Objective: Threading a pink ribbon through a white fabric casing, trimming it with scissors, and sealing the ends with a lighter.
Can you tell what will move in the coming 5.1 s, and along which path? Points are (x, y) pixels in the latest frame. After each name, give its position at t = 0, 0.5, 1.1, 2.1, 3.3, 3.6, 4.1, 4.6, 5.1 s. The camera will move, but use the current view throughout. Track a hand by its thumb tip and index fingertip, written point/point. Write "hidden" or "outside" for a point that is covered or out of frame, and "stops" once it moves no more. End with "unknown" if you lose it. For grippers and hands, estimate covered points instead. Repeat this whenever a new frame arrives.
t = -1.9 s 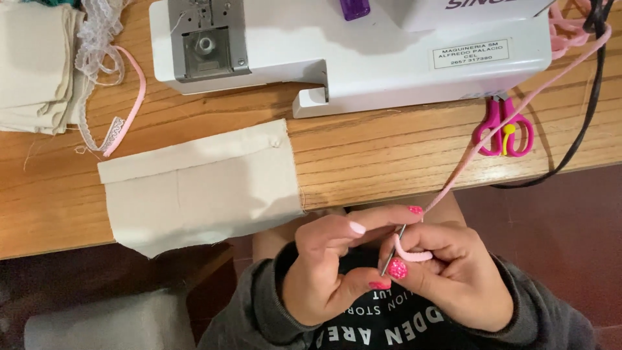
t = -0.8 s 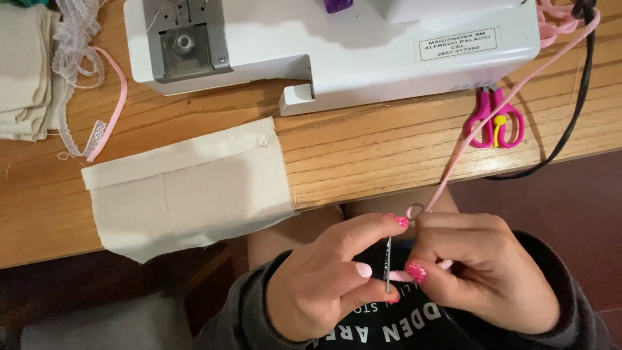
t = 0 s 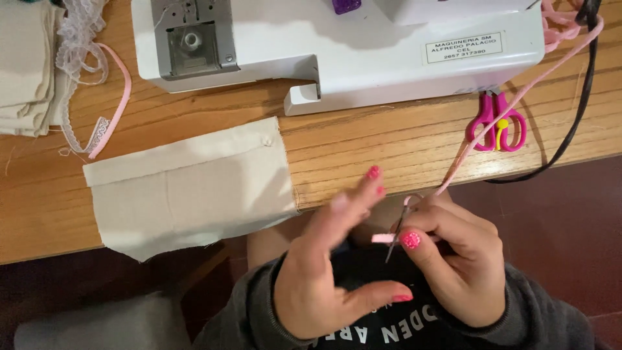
long pink ribbon: (470, 146) (456, 151) (448, 154) (449, 154) (510, 112) (509, 114) (494, 118) stops
metal bobby pin: (397, 234) (401, 213) (407, 234) (425, 251) (426, 163) (418, 163) (401, 161) (384, 158) hidden
white hemmed fabric piece: (191, 188) (191, 188) (191, 188) (191, 188) (251, 173) (261, 173) (260, 169) (254, 170) (255, 164)
left hand: (401, 283)/(363, 203) (391, 245)/(390, 240) (389, 262)/(387, 270) (396, 278)/(380, 291) (345, 149)/(348, 149) (353, 144)/(354, 139) (354, 154)/(359, 143) (358, 156)/(361, 148) (379, 151)/(381, 148)
right hand: (405, 228)/(401, 243) (410, 210)/(397, 220) (391, 249)/(396, 249) (404, 271)/(406, 262) (446, 164)/(460, 161) (435, 163)/(452, 164) (409, 162)/(425, 160) (389, 160)/(413, 163) (398, 152)/(415, 161)

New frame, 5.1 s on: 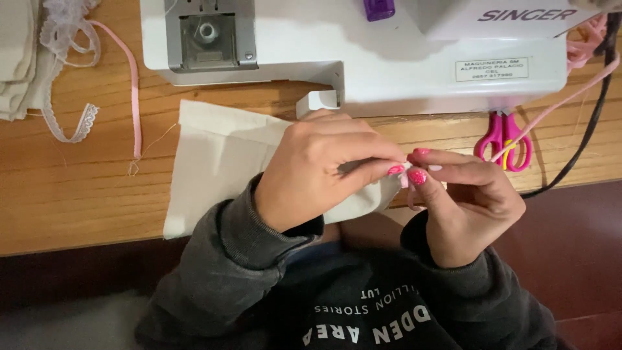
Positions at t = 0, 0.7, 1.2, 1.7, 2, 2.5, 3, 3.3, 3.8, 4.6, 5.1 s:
long pink ribbon: (513, 143) (530, 136) (552, 109) (549, 118) (525, 120) (503, 127) (516, 113) (519, 119) (519, 124) (508, 127) (506, 131)
white hemmed fabric piece: (267, 170) (277, 172) (335, 182) (348, 175) (308, 178) (267, 175) (290, 175) (306, 177) (308, 178) (294, 179) (297, 181)
left hand: (401, 167)/(405, 165) (402, 167)/(412, 152) (390, 156)/(399, 144) (404, 143)/(411, 149) (405, 144)/(403, 151) (402, 151)/(399, 157) (384, 148)/(412, 165) (388, 157)/(408, 174) (379, 154)/(402, 169) (388, 159)/(399, 145) (394, 185)/(416, 119)
right hand: (415, 168)/(432, 179) (406, 164)/(428, 167) (442, 149)/(458, 148) (442, 150)/(464, 152) (435, 146)/(463, 153) (412, 151)/(434, 159) (461, 161)/(456, 156) (438, 179)/(439, 177) (429, 170)/(433, 176) (428, 171)/(425, 176) (399, 177)/(399, 171)

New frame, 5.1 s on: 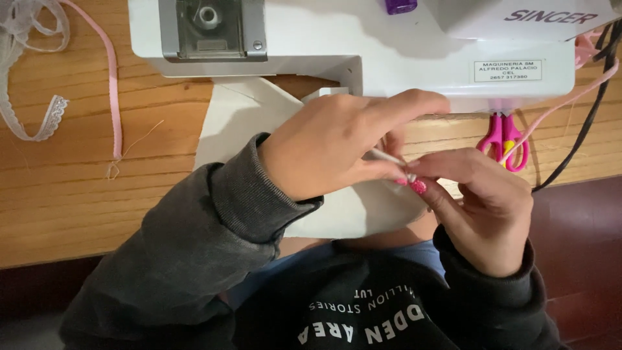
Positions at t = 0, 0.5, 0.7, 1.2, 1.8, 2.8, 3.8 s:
long pink ribbon: (530, 131) (522, 138) (521, 137) (515, 138) (516, 137) (520, 137) (519, 144)
white hemmed fabric piece: (326, 185) (330, 197) (334, 206) (338, 221) (338, 216) (338, 210) (338, 210)
left hand: (408, 185)/(440, 118) (401, 175)/(422, 150) (409, 189)/(443, 130) (390, 197)/(412, 170) (400, 194)/(412, 170) (397, 186)/(388, 160) (399, 198)/(397, 167)
right hand: (413, 176)/(414, 170) (417, 193)/(432, 184) (418, 194)/(418, 174) (435, 224)/(431, 210) (416, 212)/(428, 212) (439, 182)/(436, 192) (426, 222)/(406, 209)

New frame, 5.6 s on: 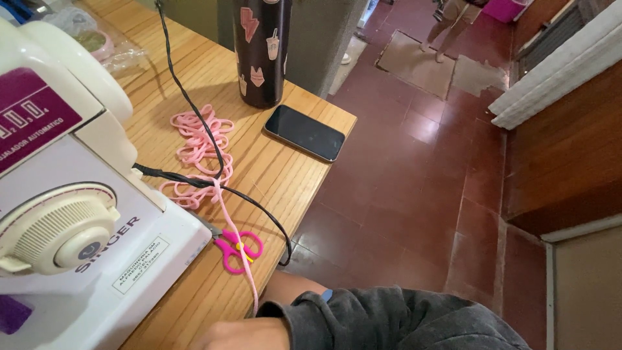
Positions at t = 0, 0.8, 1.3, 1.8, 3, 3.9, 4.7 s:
long pink ribbon: (229, 222) (229, 223) (229, 226) (237, 225) (177, 279) (179, 273) (198, 264)

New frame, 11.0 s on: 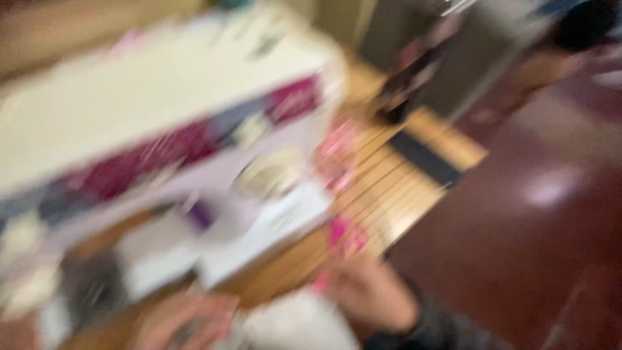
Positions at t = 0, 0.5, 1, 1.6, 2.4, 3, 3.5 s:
long pink ribbon: (337, 170) (327, 209) (319, 225) (311, 243) (292, 253) (282, 261) (274, 268)
white hemmed fabric piece: (287, 326) (262, 331) (273, 330) outside outside outside outside
left hand: (220, 328)/(228, 308) (226, 313)/(228, 299) (218, 314)/(219, 302) (242, 321)/(229, 303) (250, 325)/(223, 286) (233, 338)/(217, 293) outside/(219, 318)
right hand: (332, 268)/(340, 278) (330, 260)/(332, 264) (372, 233)/(369, 239) (273, 307)/(269, 296) (265, 304)/(264, 296) (275, 323)/(283, 297) (269, 331)/(276, 311)

